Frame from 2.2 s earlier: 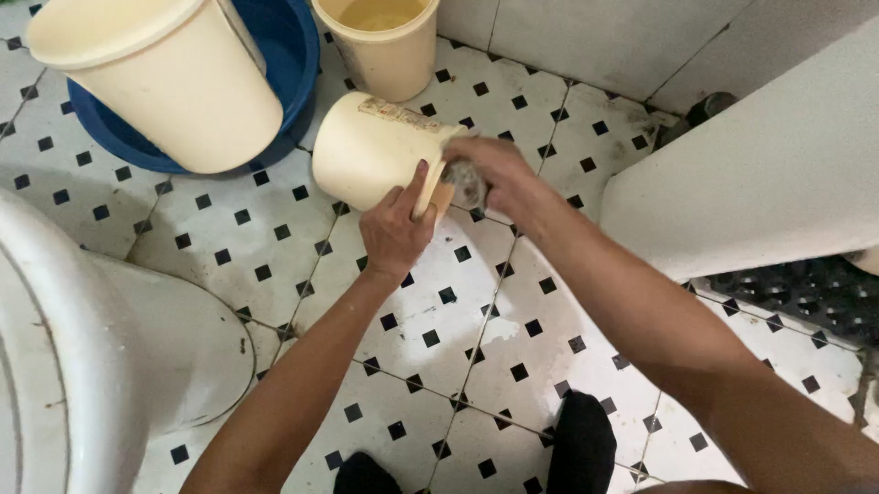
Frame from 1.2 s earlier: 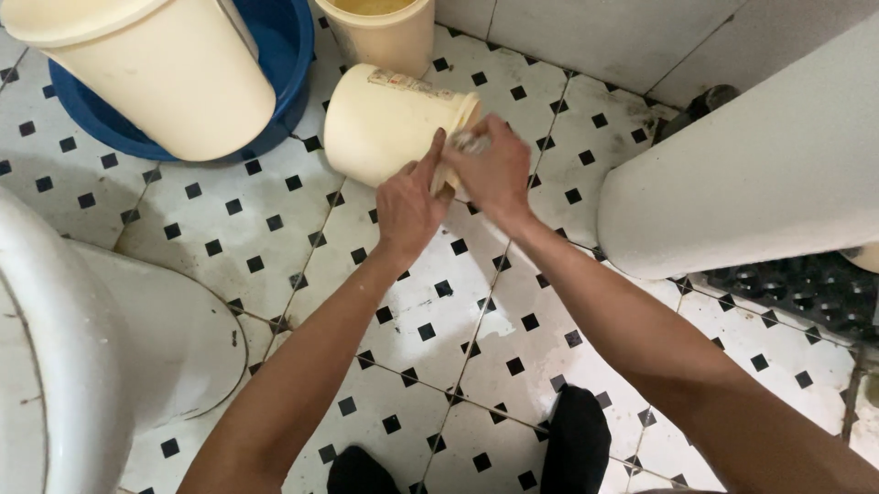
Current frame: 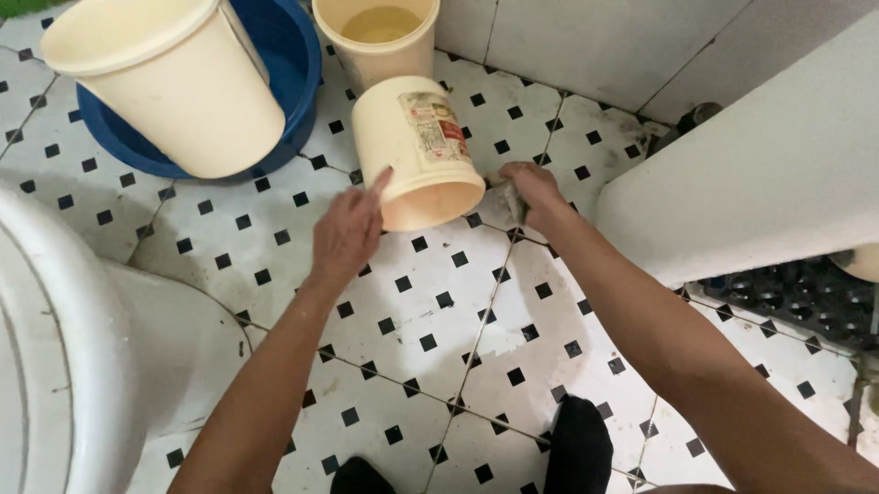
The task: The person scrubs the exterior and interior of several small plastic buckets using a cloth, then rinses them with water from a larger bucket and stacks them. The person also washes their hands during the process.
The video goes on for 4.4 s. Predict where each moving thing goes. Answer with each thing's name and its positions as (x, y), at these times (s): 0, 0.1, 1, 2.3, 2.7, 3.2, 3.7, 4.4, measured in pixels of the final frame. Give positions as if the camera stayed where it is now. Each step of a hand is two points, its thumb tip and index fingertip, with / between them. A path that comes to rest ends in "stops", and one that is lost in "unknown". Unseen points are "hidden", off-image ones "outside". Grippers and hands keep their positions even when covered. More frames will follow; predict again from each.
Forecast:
small cream bucket with red label: (415, 151) (402, 150) (462, 239) (427, 237) (451, 198) (457, 218) (452, 227) (452, 227)
gray scrubbing cloth: (510, 200) (515, 196) hidden hidden (425, 182) hidden hidden hidden
left hand: (376, 213)/(383, 171) (339, 187)/(302, 146) (395, 195)/(396, 225) (360, 194)/(362, 220) (388, 149)/(388, 184) (392, 161)/(406, 196) (388, 157)/(398, 189) (392, 162)/(401, 197)
right hand: (501, 169)/(497, 170) (514, 162)/(507, 160) (453, 173)/(451, 191) (487, 208)/(471, 223) (408, 231)/(410, 184) (443, 132)/(446, 131) (453, 145)/(453, 166) (473, 164)/(471, 180)

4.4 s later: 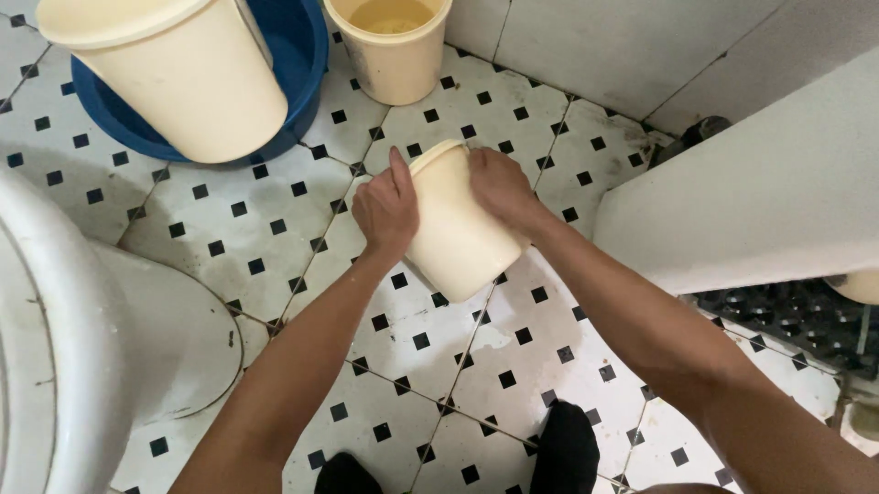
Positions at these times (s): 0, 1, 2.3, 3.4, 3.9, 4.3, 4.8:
small cream bucket with red label: (456, 222) (456, 222) (472, 213) (415, 183) (430, 193) (423, 204) (425, 181)
gray scrubbing cloth: hidden hidden (444, 156) (514, 155) (364, 199) (453, 134) (490, 168)
left hand: (399, 153)/(405, 189) (400, 154)/(406, 185) (404, 127)/(409, 169) (313, 140)/(345, 168) (358, 179)/(375, 180) (351, 172)/(362, 191) (351, 151)/(363, 189)
right hand: (481, 159)/(476, 175) (475, 158)/(473, 172) (438, 197)/(451, 153) (520, 159)/(528, 162) (383, 249)/(368, 226) (467, 124)/(463, 139) (471, 199)/(485, 170)

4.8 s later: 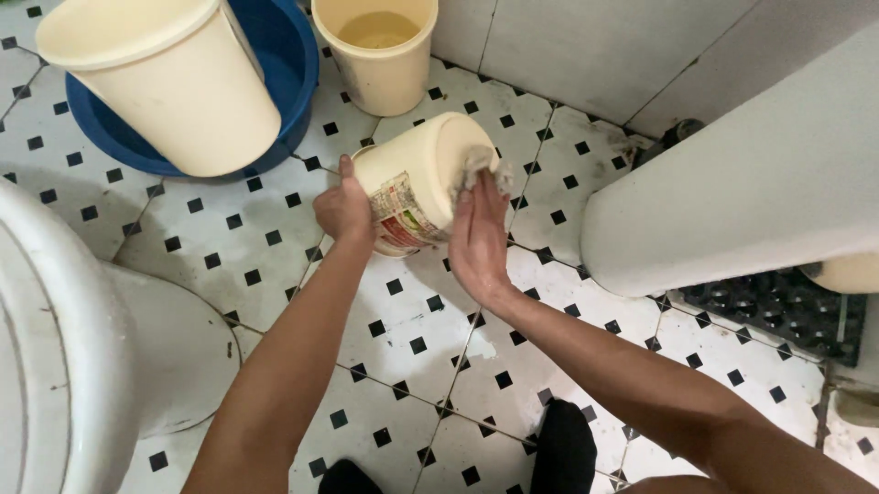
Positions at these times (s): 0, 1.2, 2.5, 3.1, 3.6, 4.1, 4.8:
small cream bucket with red label: (419, 184) (431, 198) (430, 156) (406, 123) (410, 128) (425, 132) (453, 113)
gray scrubbing cloth: (482, 169) hidden (509, 149) hidden hidden hidden hidden
left hand: (346, 156)/(358, 193) (351, 164)/(363, 186) (382, 139)/(386, 114) (449, 156)/(459, 134) (428, 193)/(425, 136) (452, 178)/(465, 142) (477, 158)/(471, 106)
right hand: (464, 199)/(477, 171) (470, 111)/(467, 148) (524, 126)/(508, 133) (377, 201)/(370, 177) (392, 211)/(396, 164) (388, 217)/(384, 169) (414, 186)/(415, 147)

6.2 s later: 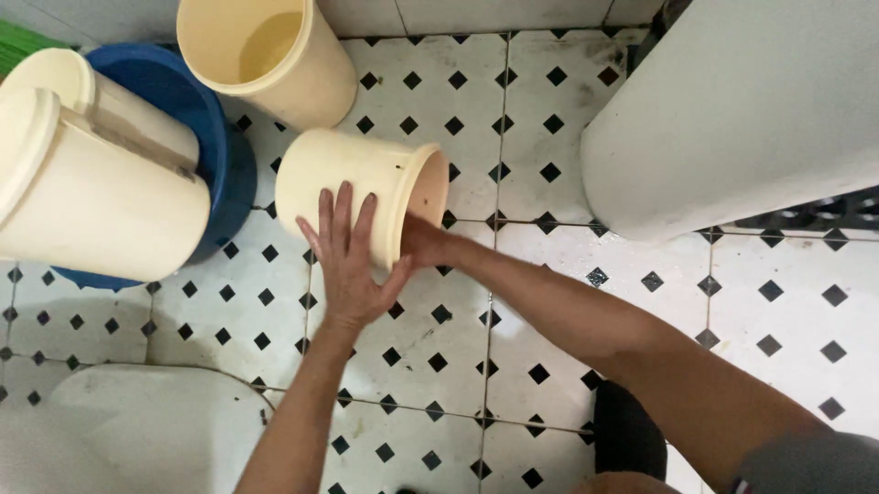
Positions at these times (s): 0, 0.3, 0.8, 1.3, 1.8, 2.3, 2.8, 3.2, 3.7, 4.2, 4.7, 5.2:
small cream bucket with red label: (361, 195) (383, 196) (378, 175) (371, 244) (409, 262) (408, 259) (400, 240) (397, 236) (409, 240) (405, 255) (370, 242) (239, 296)
gray scrubbing cloth: hidden hidden hidden (424, 226) (456, 290) hidden hidden hidden (396, 247) (377, 253) (373, 277) (311, 107)
left hand: (412, 250)/(372, 191) (437, 228)/(424, 175) (451, 159)/(442, 125) (303, 234)/(299, 211) (343, 250)/(343, 226) (342, 246)/(340, 224) (335, 240)/(336, 226) (336, 231)/(335, 218) (347, 254)/(336, 263) (345, 241)/(345, 237) (294, 227)/(307, 238) (153, 333)/(138, 338)
right hand: (379, 270)/(358, 230) (380, 262)/(364, 239) (422, 238)/(406, 225) (436, 224)/(412, 207) (438, 294)/(433, 293) (439, 292)/(443, 283) (393, 275)/(394, 277) (371, 269)/(369, 262) (390, 237)/(390, 240) (360, 227)/(358, 233) (389, 260)/(389, 270) (295, 52)/(283, 72)

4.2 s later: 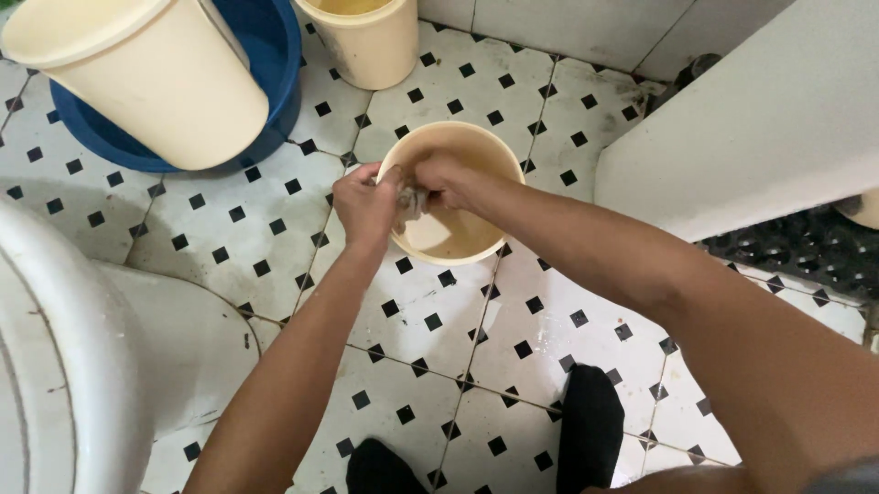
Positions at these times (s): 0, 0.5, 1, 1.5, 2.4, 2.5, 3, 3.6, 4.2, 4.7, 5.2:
small cream bucket with red label: (450, 193) (421, 175) (274, 201) (210, 216) (173, 236) stops
small cream bucket: (363, 36) (363, 36) (363, 36) (359, 12) (444, 158) (444, 160) (449, 154) (448, 150) (449, 153) (457, 161) (441, 164)
gray scrubbing cloth: (409, 200) (424, 199) (408, 39) (362, 33) (425, 183) (418, 182) hidden hidden hidden (445, 192) (449, 198)
left hand: (401, 167)/(398, 166) (362, 139)/(360, 159) (192, 202)/(170, 207) (298, 219)/(306, 169) (377, 161)/(365, 126) (379, 161)/(367, 128) (382, 155)/(377, 131) (384, 150)/(383, 128) (384, 153)/(383, 129) (393, 143)/(387, 134) (422, 132)/(422, 106)
right hand: (402, 170)/(397, 178) (445, 186)/(440, 197) outside/(396, 0) (385, 52)/(375, 34) (438, 205)/(418, 188) (436, 204)/(420, 187) (455, 216)/(442, 207) (459, 204)/(453, 198) (441, 202)/(438, 201) (460, 195)/(454, 194) (437, 191)/(440, 181)

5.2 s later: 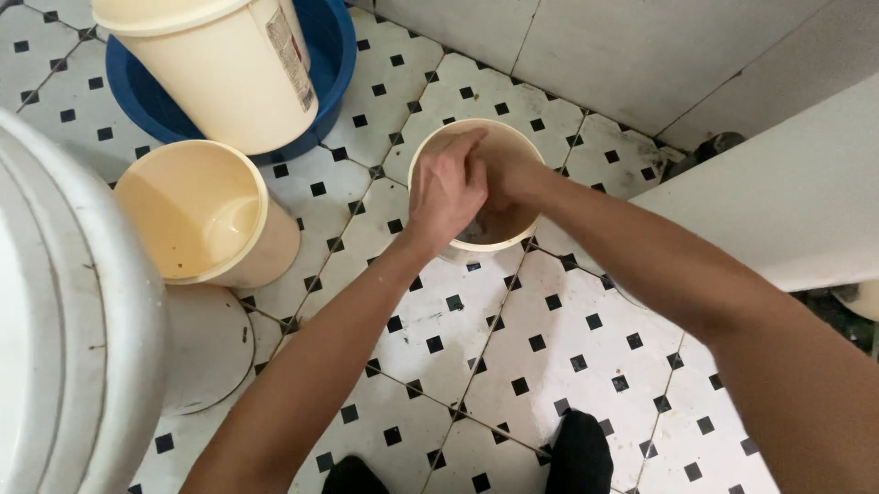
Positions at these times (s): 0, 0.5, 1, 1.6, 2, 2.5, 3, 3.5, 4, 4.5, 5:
small cream bucket: (477, 188) (477, 188) (477, 188) (477, 188) (477, 188) (478, 186) (484, 184) (451, 170) (474, 155) (474, 140) (475, 141)
gray scrubbing cloth: (477, 222) (470, 221) (497, 169) (464, 223) (437, 121) (488, 111) (528, 126) (506, 112) (527, 195) (535, 166) (547, 202)
left hand: (468, 155)/(472, 131) (458, 153)/(463, 152) (464, 163)/(459, 161) (418, 125)/(418, 114) (424, 151)/(432, 146) (419, 161)/(422, 143) (440, 157)/(434, 137) (392, 148)/(390, 123) (459, 190)/(400, 151) (491, 202)/(475, 192) (487, 131)/(461, 140)
right hand: (467, 213)/(469, 204) (468, 202)/(476, 198) (527, 156)/(522, 152) (443, 244)/(437, 234) (440, 140)/(426, 115) (485, 135)/(486, 106) (518, 142)/(519, 123) (491, 126)/(502, 120) (519, 174)/(537, 176) (526, 158)/(533, 164) (557, 169)/(550, 175)

